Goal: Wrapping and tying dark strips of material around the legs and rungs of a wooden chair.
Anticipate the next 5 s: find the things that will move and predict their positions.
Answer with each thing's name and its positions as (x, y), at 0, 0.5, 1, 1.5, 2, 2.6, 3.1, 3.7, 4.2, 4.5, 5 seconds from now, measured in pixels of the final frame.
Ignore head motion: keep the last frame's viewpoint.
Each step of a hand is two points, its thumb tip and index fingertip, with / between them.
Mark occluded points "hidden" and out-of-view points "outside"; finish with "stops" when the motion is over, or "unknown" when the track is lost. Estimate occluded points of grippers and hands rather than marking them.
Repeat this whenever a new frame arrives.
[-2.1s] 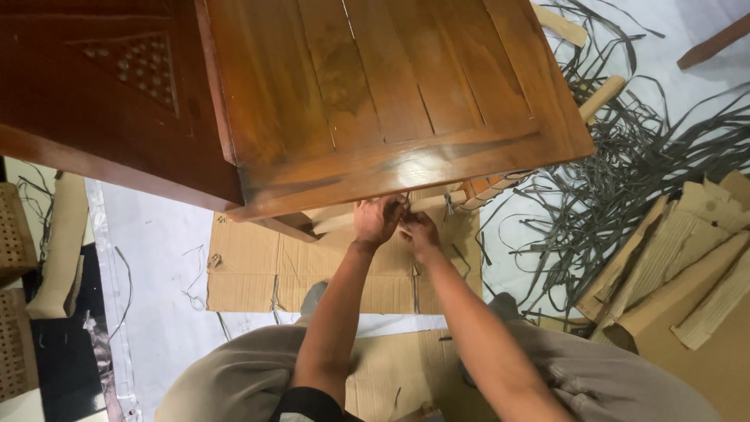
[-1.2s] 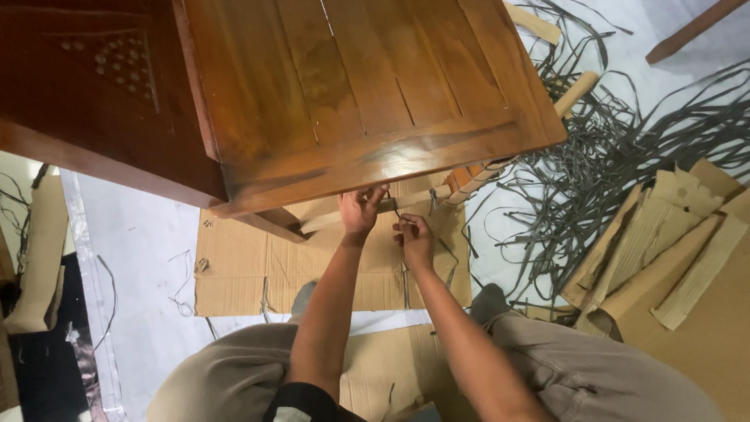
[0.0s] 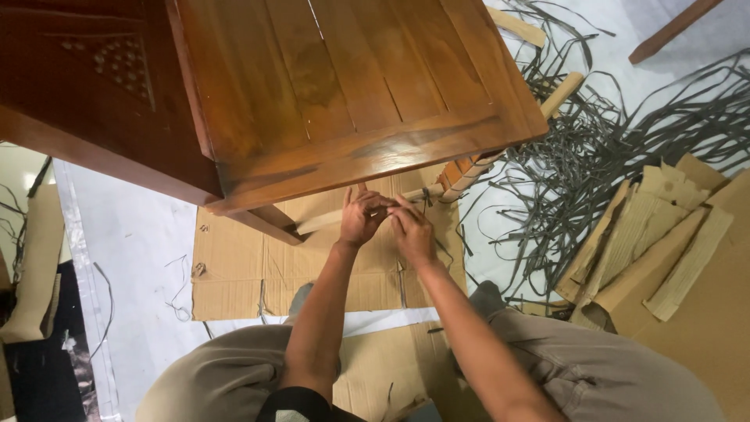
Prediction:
left hand: (391, 211)/(391, 207) (389, 208)/(387, 207) (385, 208)/(385, 208) (388, 213)/(382, 212) (378, 192)/(374, 197) (381, 192)/(380, 195) (388, 203)/(387, 203) stops

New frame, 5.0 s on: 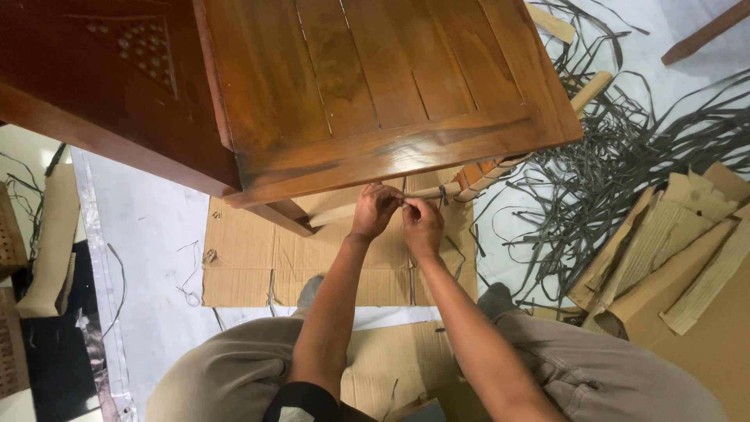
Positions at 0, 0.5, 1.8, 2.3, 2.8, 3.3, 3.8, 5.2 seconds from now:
left hand: (402, 202)/(403, 200) (402, 200)/(401, 200) (395, 192)/(392, 194) (396, 193)/(394, 194) (398, 203)/(402, 188) (453, 282)/(458, 276) (446, 310)/(455, 301) (413, 265)/(410, 259)
right hand: (405, 207)/(405, 202) (407, 203)/(406, 200) (409, 218)/(409, 214) (410, 230)/(408, 225) (435, 256)/(434, 251) (474, 268)/(476, 263) (485, 270)/(487, 258) (441, 251)/(438, 247)

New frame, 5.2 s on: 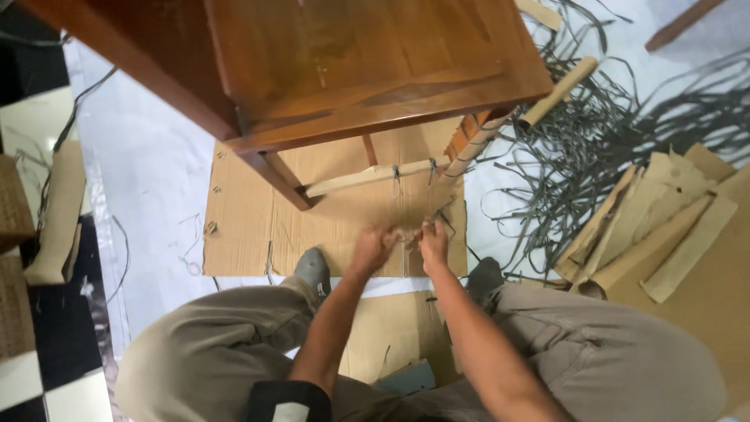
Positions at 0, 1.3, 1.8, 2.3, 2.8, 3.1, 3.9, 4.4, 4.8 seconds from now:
dark tying strip: (405, 234) (364, 208) (362, 192) (358, 174) (358, 167) (359, 168) (354, 170) (357, 174) (360, 181)
left hand: (397, 233)/(395, 229) (355, 172)/(351, 173) stops
right hand: (425, 222)/(423, 220) (364, 199)/(358, 184) (366, 201)/(365, 198) (365, 168)/(365, 170) (360, 155)/(364, 159) (363, 148)/(369, 151) (365, 258)/(368, 254) (359, 195)/(368, 179) (360, 195)/(362, 184)

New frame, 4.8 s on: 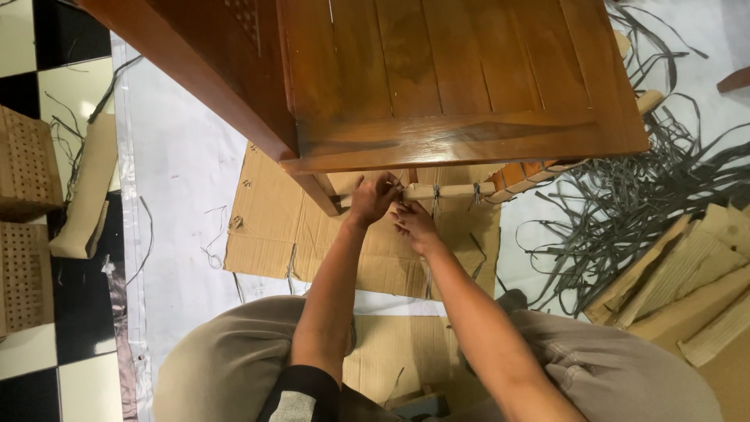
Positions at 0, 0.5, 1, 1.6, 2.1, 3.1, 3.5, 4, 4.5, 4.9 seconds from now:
dark tying strip: (401, 197) (401, 204) (404, 215) (404, 202) (404, 200) stops
right hand: (398, 211)/(400, 198) (401, 206)/(402, 207) (403, 213)/(404, 214) (405, 217)/(403, 210) (407, 206)/(405, 202) (404, 210)/(403, 200) (408, 199)/(406, 206) (407, 196)/(408, 201) (408, 196)/(409, 199) (408, 207)/(410, 204)

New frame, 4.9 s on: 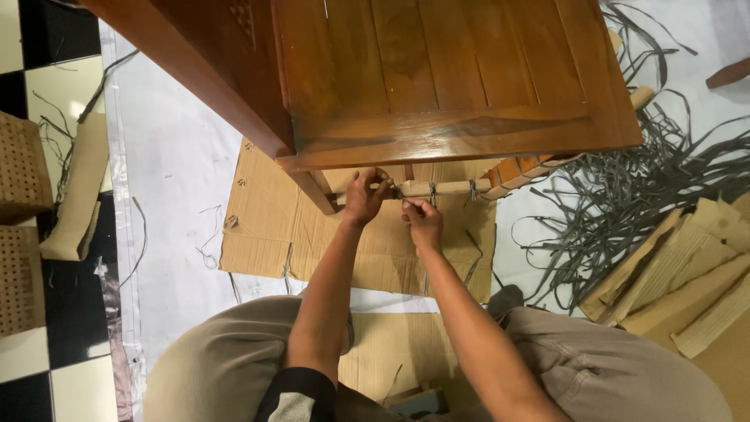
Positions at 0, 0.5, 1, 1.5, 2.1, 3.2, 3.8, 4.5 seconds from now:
left hand: (391, 183)/(385, 183) (389, 178)/(384, 178) (387, 176)/(383, 178) (396, 188)/(392, 186) (398, 188)/(395, 183) (399, 195)/(394, 191) stops

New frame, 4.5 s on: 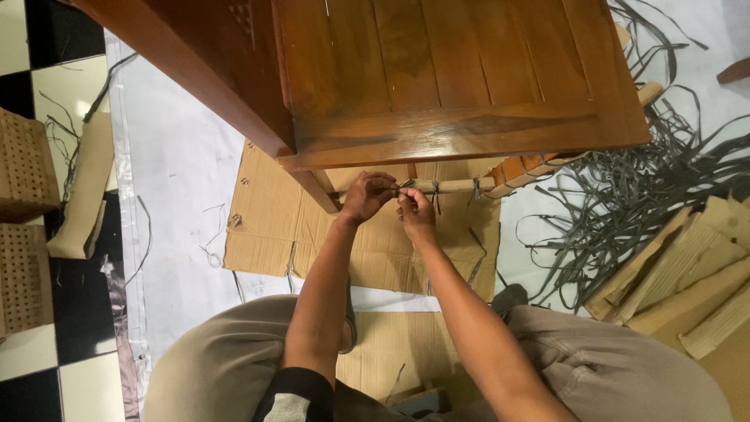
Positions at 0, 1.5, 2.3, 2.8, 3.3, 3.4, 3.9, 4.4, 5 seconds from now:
dark tying strip: (401, 189) (399, 195) (413, 209) stops
dark tying strip: (476, 270) (476, 270) (485, 294) (491, 275) (473, 303) (473, 300) (447, 290) (420, 284) (393, 274)
left hand: (397, 194)/(396, 189) (398, 187)/(395, 186) (419, 242)/(415, 233) (456, 281)/(451, 272) (429, 249)/(433, 250) (439, 252)/(437, 248) (406, 251)/(410, 249) (370, 247)/(370, 231) (384, 223)/(385, 210)
right hand: (399, 196)/(399, 192) (403, 222)/(406, 216) (473, 277)/(477, 267) (480, 273)/(478, 262) (464, 278)/(462, 275) (463, 274)/(462, 273) (454, 274)/(454, 273) (445, 259)/(448, 255) (386, 239)/(387, 241)

